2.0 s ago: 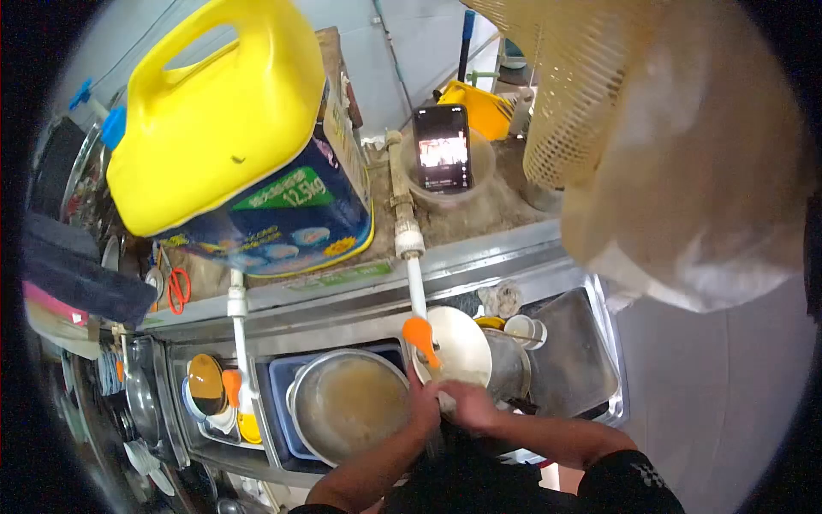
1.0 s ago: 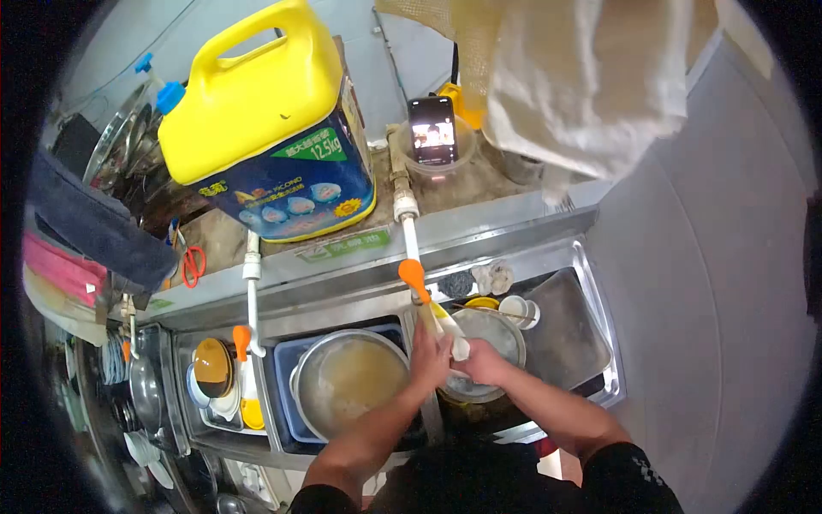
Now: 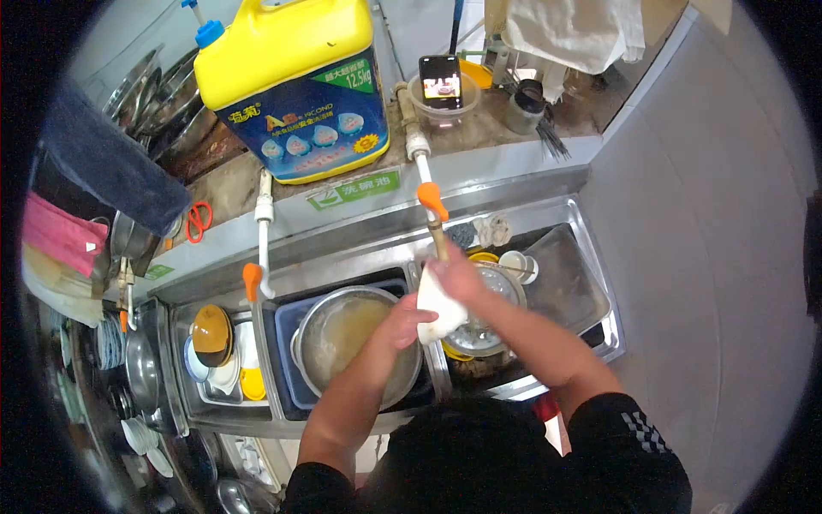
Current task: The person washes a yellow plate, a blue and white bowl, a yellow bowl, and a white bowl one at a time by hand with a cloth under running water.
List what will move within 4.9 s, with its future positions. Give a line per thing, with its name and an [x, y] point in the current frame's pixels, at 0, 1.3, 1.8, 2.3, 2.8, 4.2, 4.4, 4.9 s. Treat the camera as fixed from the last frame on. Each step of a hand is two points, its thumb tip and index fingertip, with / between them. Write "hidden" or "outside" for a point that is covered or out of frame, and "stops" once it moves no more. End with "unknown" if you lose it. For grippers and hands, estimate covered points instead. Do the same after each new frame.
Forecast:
white bowl: [438, 306] [454, 304] [451, 306] [438, 294] [424, 286] [409, 285] [427, 286] [439, 316]
white dishcloth: hidden hidden hidden [422, 271] [455, 282] [409, 245] stops
steel wool scourer: [460, 235] [460, 235] [460, 235] [460, 235] [460, 235] [453, 241] [450, 255] [431, 276]
left hand: [434, 315]/[442, 294] [448, 317]/[458, 292] [441, 296]/[452, 287] [410, 272]/[428, 266] [390, 272]/[408, 263] [401, 303]/[401, 294] [421, 296]/[422, 282] [443, 311]/[445, 296]
right hand: [427, 268]/[431, 249] [437, 260]/[441, 250] [440, 261]/[442, 249] [441, 315]/[426, 296] [458, 301]/[455, 279] [460, 248]/[455, 236] [447, 254]/[447, 243] [437, 272]/[432, 267]

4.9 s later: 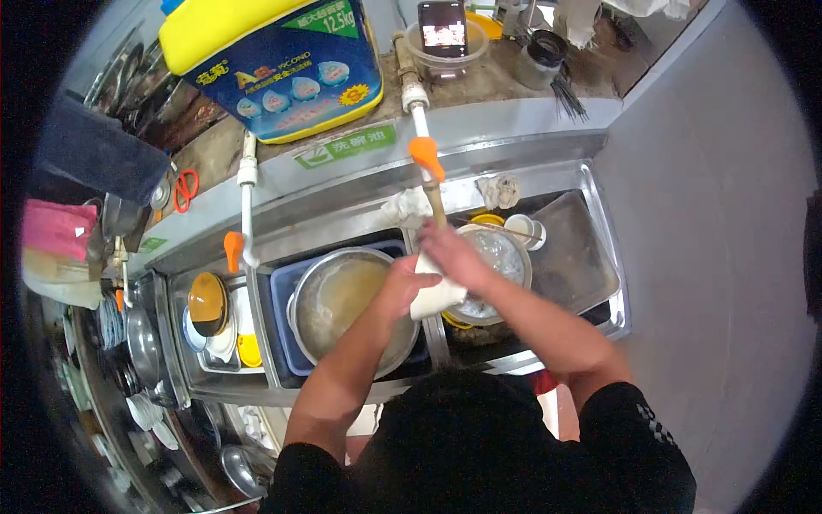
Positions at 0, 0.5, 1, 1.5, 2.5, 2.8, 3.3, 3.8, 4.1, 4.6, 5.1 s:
white bowl: [435, 285] [429, 273] [428, 280] [440, 269] [430, 265] [430, 264] [432, 266] [420, 259] [414, 256] [420, 263] [429, 262]
steel wool scourer: [429, 240] [435, 223] [427, 238] [460, 218] [450, 225] [461, 224] [475, 230] [449, 236] [416, 245] [438, 240] [460, 243]
left hand: [440, 281]/[443, 263] [432, 274]/[436, 256] [427, 277]/[431, 261] [422, 291]/[429, 279] [394, 237]/[399, 264] [383, 243]/[394, 268] [384, 241]/[395, 266] [378, 235]/[390, 258] [378, 230]/[389, 251] [382, 243]/[400, 260] [390, 239]/[394, 263]
right hand: [435, 238]/[429, 230] [428, 235]/[425, 222] [425, 236]/[424, 227] [446, 220]/[447, 217] [438, 227]/[445, 218] [447, 220]/[446, 220] [452, 225]/[456, 231] [434, 231]/[443, 221] [422, 250]/[431, 226] [433, 244]/[442, 232] [446, 237]/[451, 242]

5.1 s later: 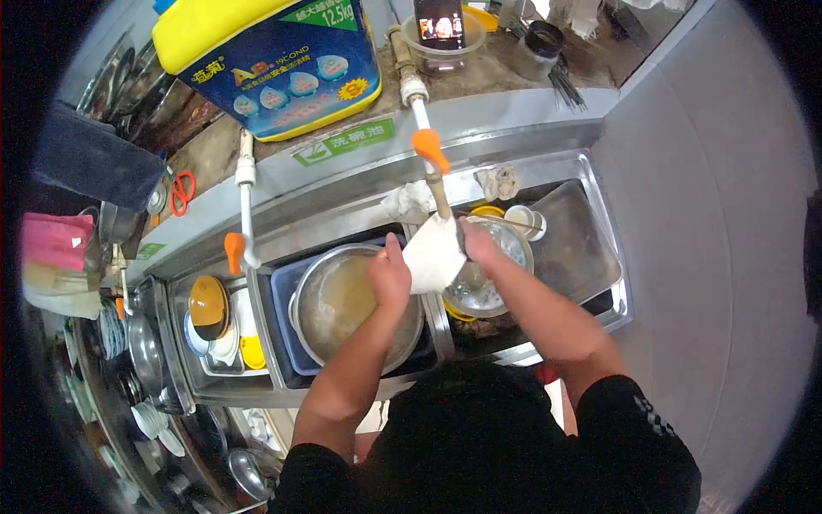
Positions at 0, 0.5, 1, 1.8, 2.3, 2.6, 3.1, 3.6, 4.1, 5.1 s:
white bowl: [433, 256] [436, 258] [435, 249] [439, 265] [443, 258] [437, 259] [440, 264] [435, 273] [451, 283] [421, 251]
steel wool scourer: [462, 235] [458, 221] [485, 237] [445, 222] [460, 207] [455, 214] [465, 240] [444, 264] [422, 253] [441, 236]
left hand: [392, 234]/[397, 258] [391, 237]/[401, 259] [374, 229]/[395, 242] [415, 231]/[416, 251] [406, 238]/[412, 257] [408, 244]/[407, 265] [422, 247]/[409, 270] [420, 255]/[414, 275] [413, 261]/[422, 275] [394, 227]/[396, 250]
right hand: [448, 230]/[452, 235] [443, 219]/[448, 217] [484, 214]/[465, 215] [440, 230]/[444, 216] [452, 215]/[453, 207] [439, 217]/[441, 212] [450, 239]/[457, 235] [448, 264]/[455, 256] [429, 258]/[427, 241] [433, 239]/[440, 228]

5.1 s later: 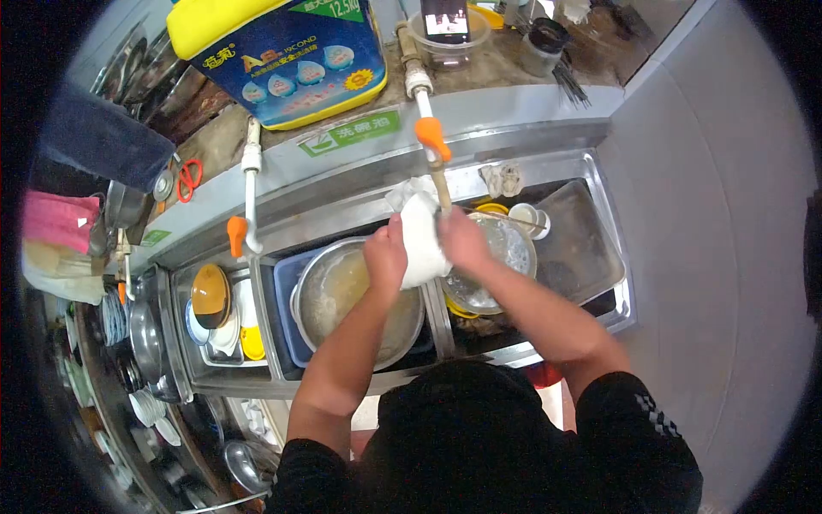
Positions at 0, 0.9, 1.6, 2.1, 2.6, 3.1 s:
white bowl: [423, 242] [443, 235] [435, 259] [448, 248] [436, 253] [450, 260]
steel wool scourer: [443, 227] [488, 191] [431, 233] [464, 210] [445, 229] [454, 217]
left hand: [396, 217]/[398, 241] [397, 232]/[400, 246] [419, 218]/[417, 240] [422, 215]/[422, 239] [423, 211]/[420, 236] [417, 213]/[430, 237]
right hand: [435, 230]/[442, 220] [468, 189]/[473, 182] [436, 234]/[438, 214] [452, 218]/[456, 210] [448, 231]/[456, 207] [446, 226]/[450, 210]

